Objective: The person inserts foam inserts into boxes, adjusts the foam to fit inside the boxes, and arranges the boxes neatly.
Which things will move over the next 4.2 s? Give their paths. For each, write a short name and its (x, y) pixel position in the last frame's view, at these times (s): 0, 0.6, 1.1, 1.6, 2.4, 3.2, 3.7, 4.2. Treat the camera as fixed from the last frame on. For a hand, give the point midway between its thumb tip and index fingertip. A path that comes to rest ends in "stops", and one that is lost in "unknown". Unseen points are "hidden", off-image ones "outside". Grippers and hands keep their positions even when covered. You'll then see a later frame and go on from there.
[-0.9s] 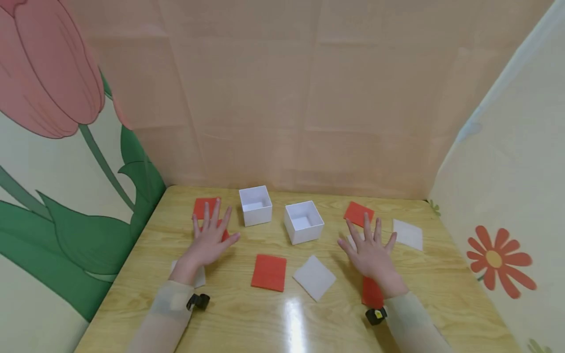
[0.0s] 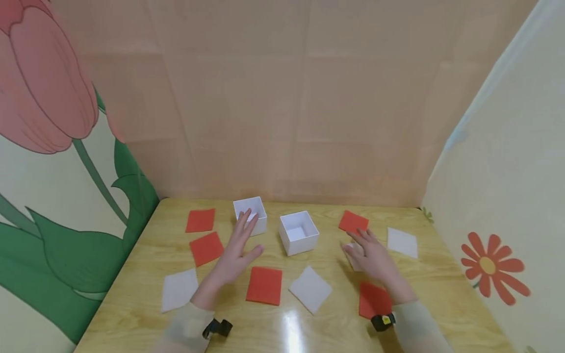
left hand: (270, 230) (298, 228) (302, 227) (299, 227) stops
right hand: (357, 239) (372, 242) (377, 248) (375, 248) (372, 249) (367, 257) stops

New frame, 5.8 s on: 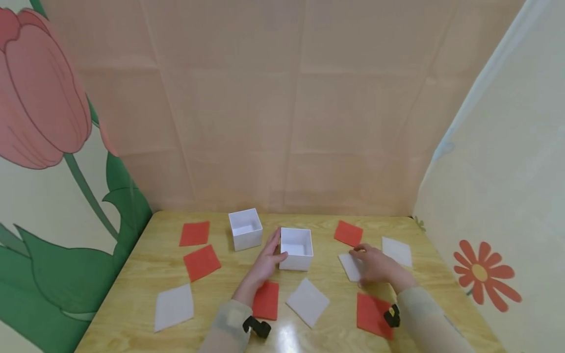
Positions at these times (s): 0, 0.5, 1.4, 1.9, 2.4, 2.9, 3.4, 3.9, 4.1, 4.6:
white foam square: (353, 266) (353, 267) (354, 265) (354, 265) (352, 266) (349, 259) (326, 242) (304, 240) (300, 240) (297, 243)
right hand: (364, 269) (364, 270) (365, 267) (364, 267) (363, 269) (359, 261) (336, 244) (315, 241) (311, 240) (306, 242)

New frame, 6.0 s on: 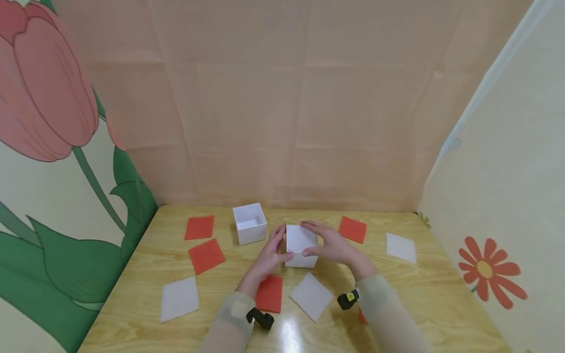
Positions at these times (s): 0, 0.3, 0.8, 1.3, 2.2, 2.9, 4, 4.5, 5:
right hand: (312, 238) (321, 229) (321, 235) (321, 237) (307, 236) (305, 241) (308, 239) (319, 239) (319, 241)

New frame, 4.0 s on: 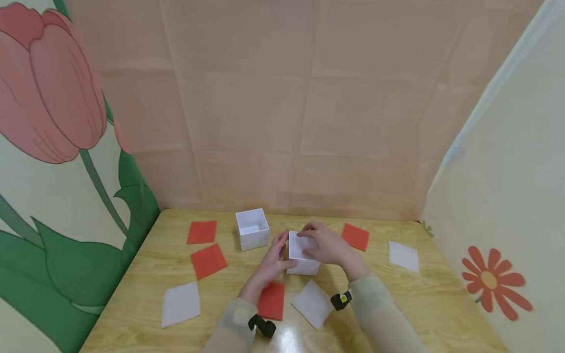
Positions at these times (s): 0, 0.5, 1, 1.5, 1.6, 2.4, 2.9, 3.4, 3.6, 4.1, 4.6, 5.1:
right hand: (311, 245) (322, 246) (322, 247) (314, 245) (313, 246) (322, 246) (321, 250) (320, 250) (317, 248) (314, 253) (315, 251) (349, 233)

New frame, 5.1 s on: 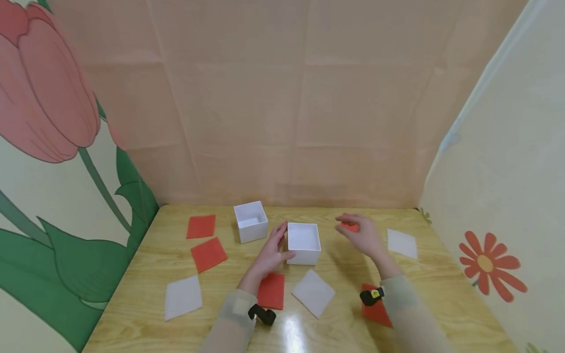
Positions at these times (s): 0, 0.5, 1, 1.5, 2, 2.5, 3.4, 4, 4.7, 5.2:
white foam square: (402, 243) (399, 241) (399, 243) (395, 240) (393, 241) (390, 242) (385, 236) (330, 233) (307, 235) (303, 235)
right hand: (347, 224) (404, 239) (413, 245) (413, 247) (412, 246) (405, 247) (397, 240) (344, 236) (321, 236) (317, 235)

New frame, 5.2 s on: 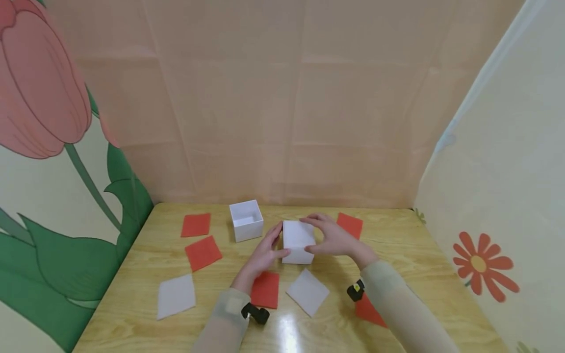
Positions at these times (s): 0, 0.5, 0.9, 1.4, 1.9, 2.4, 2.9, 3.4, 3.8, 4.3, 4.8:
right hand: (313, 235) (313, 235) (311, 235) (296, 236) (296, 237) (296, 238) (296, 240) (297, 241) (301, 239) (300, 240) (305, 239)

